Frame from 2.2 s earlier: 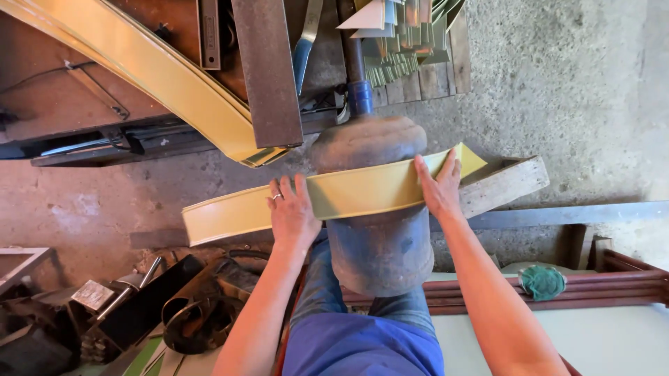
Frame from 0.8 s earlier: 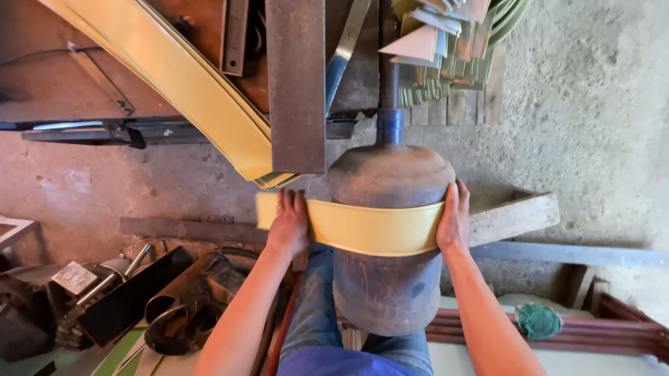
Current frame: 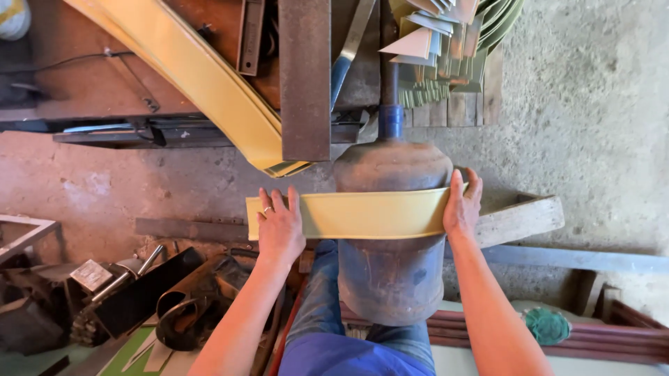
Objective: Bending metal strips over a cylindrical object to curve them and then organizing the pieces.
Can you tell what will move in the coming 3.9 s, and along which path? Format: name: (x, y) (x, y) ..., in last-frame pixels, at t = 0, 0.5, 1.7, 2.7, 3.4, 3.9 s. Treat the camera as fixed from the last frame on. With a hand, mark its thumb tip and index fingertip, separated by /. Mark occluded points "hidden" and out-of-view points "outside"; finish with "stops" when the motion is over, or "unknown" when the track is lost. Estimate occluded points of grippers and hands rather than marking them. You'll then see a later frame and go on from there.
bunch of yellow metal strips: (382, 214) (390, 216) (397, 210) (396, 217) (406, 207) (397, 216)
left hand: (292, 228)/(288, 184) (320, 226)/(314, 178) (321, 220)/(314, 175) (312, 177)/(303, 181) (323, 169)/(329, 188) (330, 169)/(331, 162)
right hand: (458, 173)/(470, 169) (459, 174)/(459, 167) (459, 169)/(475, 163) (468, 180)/(468, 173) (465, 166)/(475, 166) (459, 171)/(449, 166)

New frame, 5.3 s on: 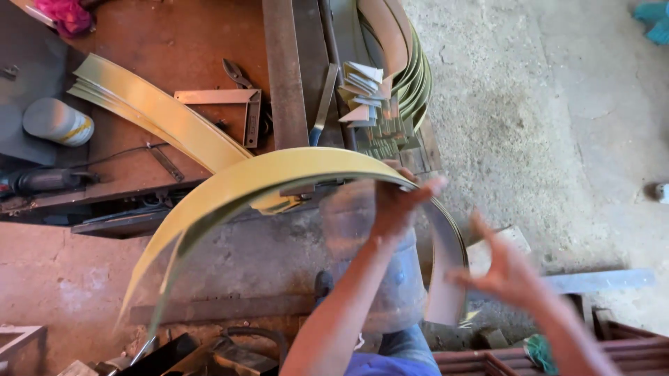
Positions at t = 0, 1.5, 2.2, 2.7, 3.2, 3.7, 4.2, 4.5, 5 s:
bunch of yellow metal strips: (329, 164) outside (323, 54) stops
bunch of yellow metal strips: (180, 123) (180, 123) (180, 123) (170, 144) (176, 153) (196, 145) (200, 145) (199, 145) (189, 148)
bunch of yellow metal strips: (167, 134) (167, 134) (167, 134) (165, 151) (169, 162) (177, 159) (179, 160) (177, 161) (166, 162)
left hand: (442, 186)/(413, 171) (315, 158)/(291, 130) (259, 195)/(245, 203) (251, 238)/(240, 235) (251, 229)/(248, 228) (252, 233)/(245, 225) (251, 221)/(254, 217) (255, 220)/(244, 216) (236, 221)/(232, 220)
right hand: (449, 278)/(478, 209) (401, 53)/(413, 66) (424, 182)/(423, 187) (277, 229)/(279, 212) (257, 220)/(273, 211) (278, 192)/(283, 199) (277, 194)/(279, 202) (273, 194)/(277, 204) (258, 206)/(270, 206)

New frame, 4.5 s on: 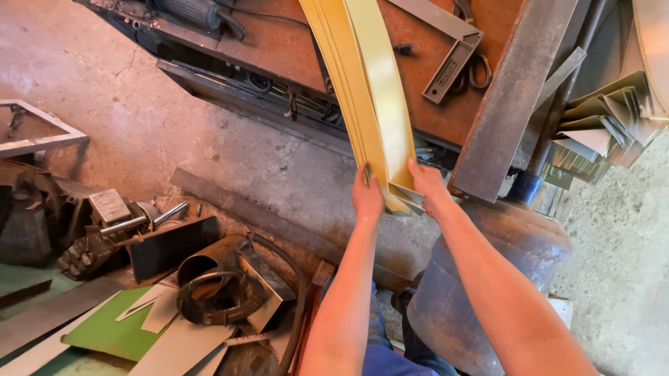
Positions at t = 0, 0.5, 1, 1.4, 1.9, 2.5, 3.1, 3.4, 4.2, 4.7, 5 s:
bunch of yellow metal strips: (378, 63) (373, 64) (370, 67) (377, 63) (383, 49) (415, 68) (391, 200) (403, 234) (407, 241) (441, 248) (433, 245)
bunch of yellow metal strips: (345, 68) (342, 68) (338, 71) (340, 68) (408, 64) stops
left hand: (375, 176)/(364, 163) (363, 169)/(355, 164) (367, 167)/(360, 166) (357, 158)/(360, 170) (372, 112)/(398, 116) (457, 148)/(495, 133) (497, 249)/(490, 223) (418, 247)/(416, 240) (393, 262)/(399, 215) (398, 246)/(406, 207) (391, 238)/(392, 212)
right hand: (411, 160)/(402, 169) (395, 167)/(400, 170) (392, 167)/(398, 174) (410, 158)/(404, 168) (411, 169)/(409, 163) (503, 286)/(492, 283) (574, 297)/(562, 290) (552, 284)/(545, 283) (549, 284)/(540, 285) (543, 283)/(535, 283) (541, 282)/(532, 280)

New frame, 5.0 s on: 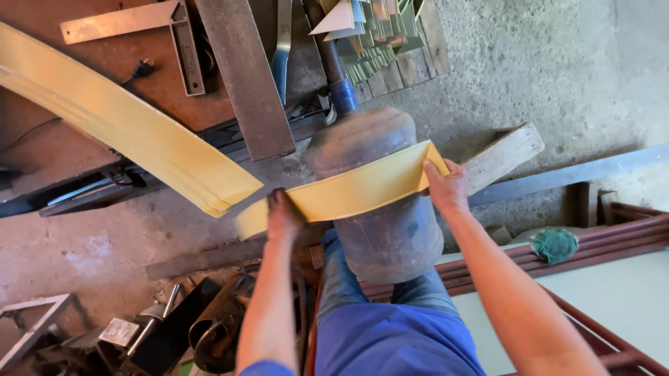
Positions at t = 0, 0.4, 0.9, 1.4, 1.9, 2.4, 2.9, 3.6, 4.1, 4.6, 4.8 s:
bunch of yellow metal strips: (319, 201) (314, 205) (340, 198) (332, 198) (355, 198) (342, 190) (363, 195) (355, 190) (357, 190) (361, 186) (369, 190)
left hand: (300, 212)/(284, 191) (289, 231)/(266, 198) (309, 213)/(294, 184) (316, 223)/(297, 187) (322, 202)/(310, 176) (305, 221)/(289, 183) (323, 202)/(305, 173) (293, 219)/(277, 185) (293, 224)/(280, 190) (296, 211)/(284, 180) (317, 200)/(307, 173)
right hand: (425, 162)/(423, 163) (441, 154)/(453, 152) (438, 153)/(441, 153) (396, 165)/(439, 133) (398, 168)/(421, 136) (389, 165)/(438, 127) (394, 169)/(423, 130) (401, 153)/(426, 129) (402, 154)/(428, 130) (392, 155)/(427, 131) (391, 157)/(424, 132)

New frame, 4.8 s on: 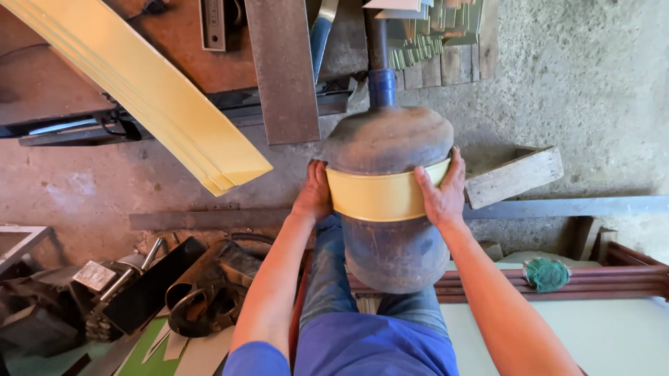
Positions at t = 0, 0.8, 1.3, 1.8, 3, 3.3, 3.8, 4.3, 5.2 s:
bunch of yellow metal strips: (382, 196) (383, 193) (386, 196) (388, 194) (449, 217) (537, 276) (433, 68) outside outside
left hand: (323, 193)/(317, 162) (312, 196)/(305, 165) (326, 204)/(317, 172) (309, 158)/(300, 162) (274, 178)/(291, 187) (542, 330)/(541, 219) (605, 141)/(539, 110) (374, 28)/(356, 14) (327, 109)/(291, 73)
right hand: (416, 170)/(455, 148) (417, 164)/(456, 146) (407, 164)/(460, 139) (422, 157)/(468, 145) (482, 233)/(494, 161) (485, 264)/(537, 156) (488, 293)/(506, 262) (423, 157)/(424, 159) (337, 2)/(352, 9)

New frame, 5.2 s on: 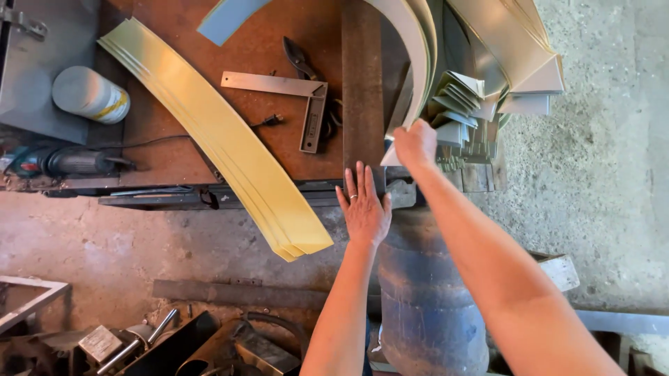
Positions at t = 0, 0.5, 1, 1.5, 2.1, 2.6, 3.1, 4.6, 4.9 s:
bunch of yellow metal strips: (387, 8) (421, 128) stops
bunch of yellow metal strips: (219, 131) (217, 135) (229, 155) (267, 211) (280, 274) (299, 278) (322, 275) (371, 266) (390, 271)
left hand: (388, 195)/(364, 167) (292, 222)/(258, 220) (297, 263)/(298, 253) (233, 235)/(290, 207) (278, 289)/(269, 251) (273, 284)/(285, 256) (334, 305)/(321, 258) (345, 274)/(344, 240) (373, 271)/(367, 242)
right hand: (402, 126)/(411, 131) (420, 181)/(424, 175) (316, 238)/(331, 235) (356, 343)/(353, 325) (497, 273)/(492, 272) (483, 262)/(485, 268) (476, 263)/(475, 272) (486, 261)/(496, 262) (483, 260)/(486, 261)

